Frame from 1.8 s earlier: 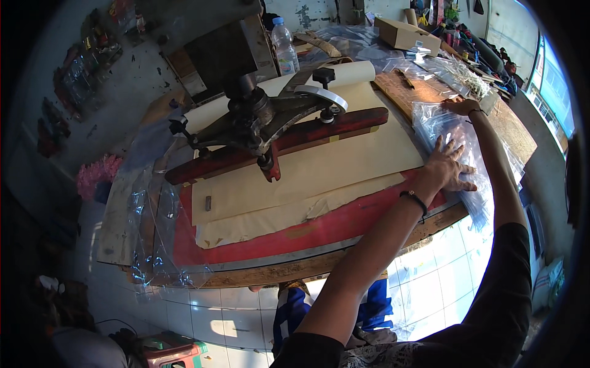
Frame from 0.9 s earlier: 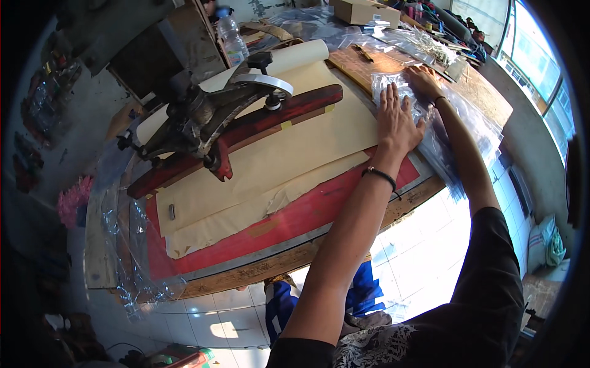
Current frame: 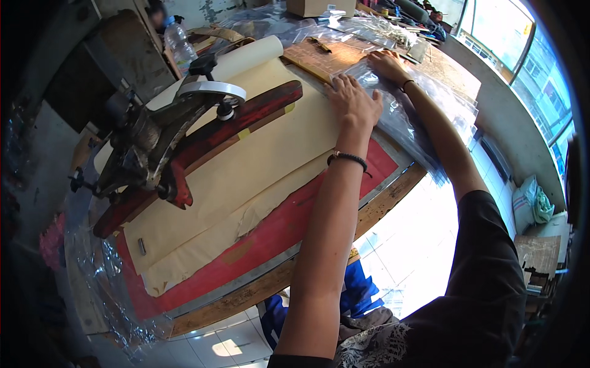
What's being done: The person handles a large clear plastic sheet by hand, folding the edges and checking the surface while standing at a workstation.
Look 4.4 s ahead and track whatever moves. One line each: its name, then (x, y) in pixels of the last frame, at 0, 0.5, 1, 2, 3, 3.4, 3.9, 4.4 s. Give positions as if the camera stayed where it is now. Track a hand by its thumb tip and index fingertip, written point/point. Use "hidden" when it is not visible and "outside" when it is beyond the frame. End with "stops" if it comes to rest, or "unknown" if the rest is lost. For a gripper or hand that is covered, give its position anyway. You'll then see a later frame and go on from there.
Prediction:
large clear plastic bag: (118, 293) (118, 293) (118, 293) (118, 293) (118, 293) (118, 293) (128, 317) (133, 301)
left hand: (376, 90)/(347, 73) (376, 89)/(347, 74) (378, 90)/(351, 73) (293, 279)/(269, 259) (250, 259)/(235, 257) (265, 264)/(253, 253) outside/(166, 333) (163, 366)/(153, 343)
right hand: (367, 65)/(366, 56) (373, 62)/(370, 56) (373, 61)/(371, 55) (375, 58)/(374, 52) (195, 329)/(162, 330) (165, 289)/(152, 284) (105, 258)/(95, 256) (175, 259)/(166, 258)

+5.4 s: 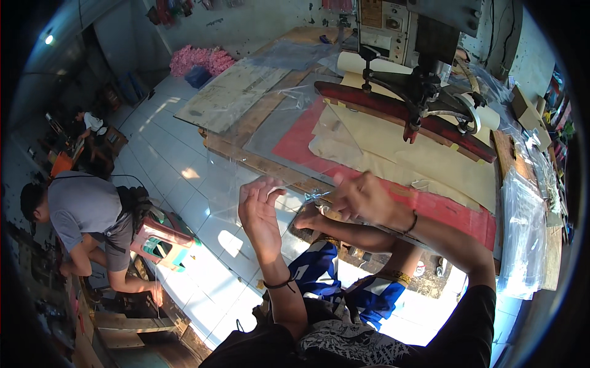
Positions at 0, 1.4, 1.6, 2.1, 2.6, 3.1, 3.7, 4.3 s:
large clear plastic bag: (277, 182) (290, 168) (286, 185) (394, 258) (365, 251) (370, 248) (382, 250) (388, 252)
left hand: (250, 191)/(263, 181) (337, 248)/(326, 202) (357, 275)/(361, 225) (357, 267)/(368, 200) (285, 199)/(298, 170) (281, 224)/(300, 171) (321, 243)/(319, 161) (363, 219)/(368, 175)
right hand: (336, 188)/(335, 200) (366, 205)/(370, 158) (390, 211)/(409, 168) (420, 253)/(441, 224) (447, 250)/(469, 225) (416, 261)/(440, 230) (421, 265)/(449, 227) (433, 245)/(448, 209)

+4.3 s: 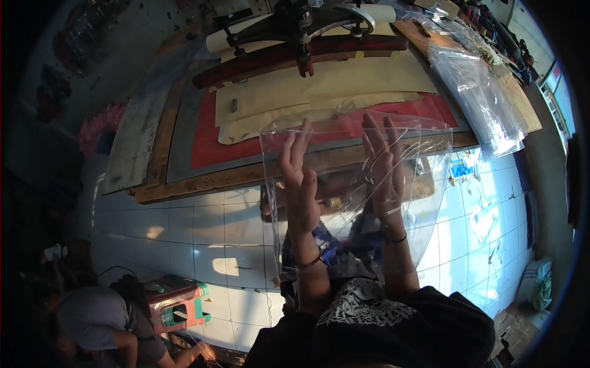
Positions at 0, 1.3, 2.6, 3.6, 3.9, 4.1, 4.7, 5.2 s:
large clear plastic bag: (352, 191) (336, 201) (328, 195) (332, 206) (333, 201) stops
left hand: (305, 175)/(285, 128) (299, 180)/(280, 127) (246, 215)/(229, 146) (261, 207)/(223, 152) (267, 175)/(249, 139) (258, 181)/(248, 142) (249, 187)/(244, 149) (249, 174)/(244, 148)
right hand: (395, 156)/(390, 113) (328, 164)/(337, 125) (386, 141)/(409, 109) (440, 152)/(439, 114) (414, 159)/(408, 117) (426, 160)/(430, 115) (430, 161)/(416, 115) (424, 154)/(426, 117)

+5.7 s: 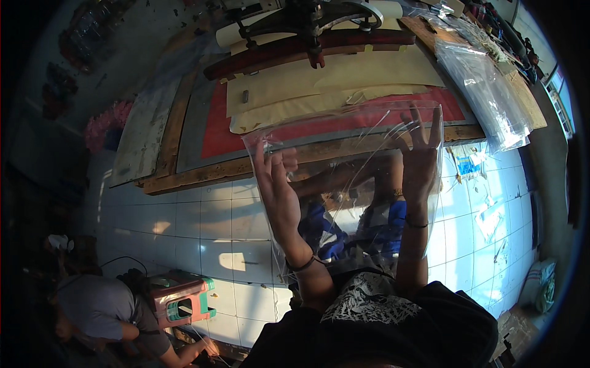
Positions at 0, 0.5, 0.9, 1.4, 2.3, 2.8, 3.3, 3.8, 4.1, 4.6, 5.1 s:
large clear plastic bag: (347, 187) (345, 186) (346, 188) (347, 186) (345, 182) (348, 187) (342, 184) (344, 175) (342, 174) (350, 183) (349, 193)
left hand: (277, 156)/(262, 139) (292, 157)/(273, 139) (249, 177)/(254, 132) (265, 190)/(242, 137) (263, 182)/(253, 132) (261, 188)/(249, 133) (260, 183)/(253, 132) (282, 172)/(285, 148) (289, 177)/(286, 164) (302, 170)/(286, 193) (316, 217)/(292, 230)
right hand: (427, 133)/(433, 107) (409, 141)/(431, 108) (433, 140)/(432, 106) (418, 164)/(421, 146) (434, 146)/(433, 130) (433, 146)/(432, 132) (430, 148)/(426, 136) (428, 149)/(423, 139) (416, 152)/(415, 143) (402, 153)/(413, 162) (393, 216)/(427, 213)

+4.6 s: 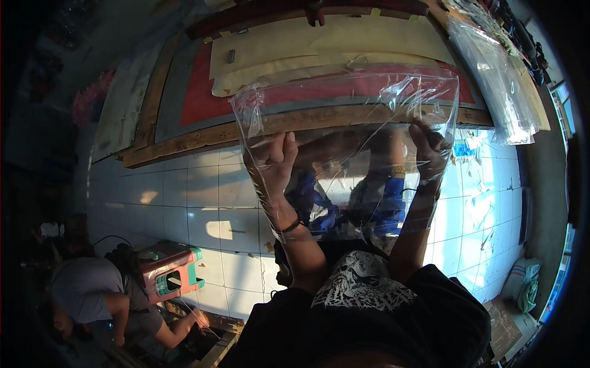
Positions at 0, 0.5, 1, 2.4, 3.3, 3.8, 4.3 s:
large clear plastic bag: (347, 156) (348, 170) (356, 164) (312, 170) (248, 157) (281, 163) (278, 167)
left hand: (293, 140)/(274, 164) (308, 194)/(281, 209) (304, 156)/(273, 189) (232, 162)/(216, 123) (225, 152)/(234, 98) (233, 145)/(252, 91) (228, 149)/(242, 93)
right hand: (406, 128)/(418, 140) (394, 199)/(431, 200) (426, 154)/(450, 174) (326, 176)/(352, 177) (296, 190)/(306, 137) (348, 131)/(331, 128) (325, 181)/(317, 147)

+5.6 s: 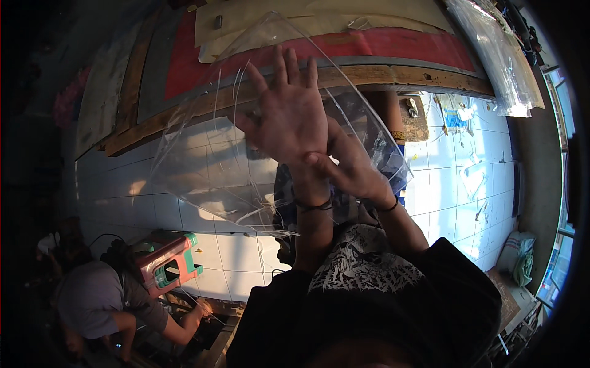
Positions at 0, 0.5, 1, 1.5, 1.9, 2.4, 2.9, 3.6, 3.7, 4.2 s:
large clear plastic bag: (277, 136) (272, 137) (270, 135) (270, 134) (273, 132) (272, 128) (271, 130) (272, 129) (263, 133) (271, 128)
left hand: (226, 114)/(247, 59) (231, 114)/(248, 60) (225, 110)/(243, 58) (227, 105)/(244, 55) (229, 105)/(248, 54) (223, 105)/(244, 54) (226, 102)/(248, 52) (231, 101)/(251, 53) (216, 109)/(233, 59) (229, 102)/(253, 52)
right hand: (309, 157)/(312, 118) (317, 123)/(306, 105) (311, 111)/(309, 124) (313, 135)/(304, 131) (308, 106)/(304, 119) (312, 104)/(309, 124) (316, 103)/(302, 116) (304, 143)/(303, 114) (294, 127)/(295, 117) (311, 129)/(301, 120)

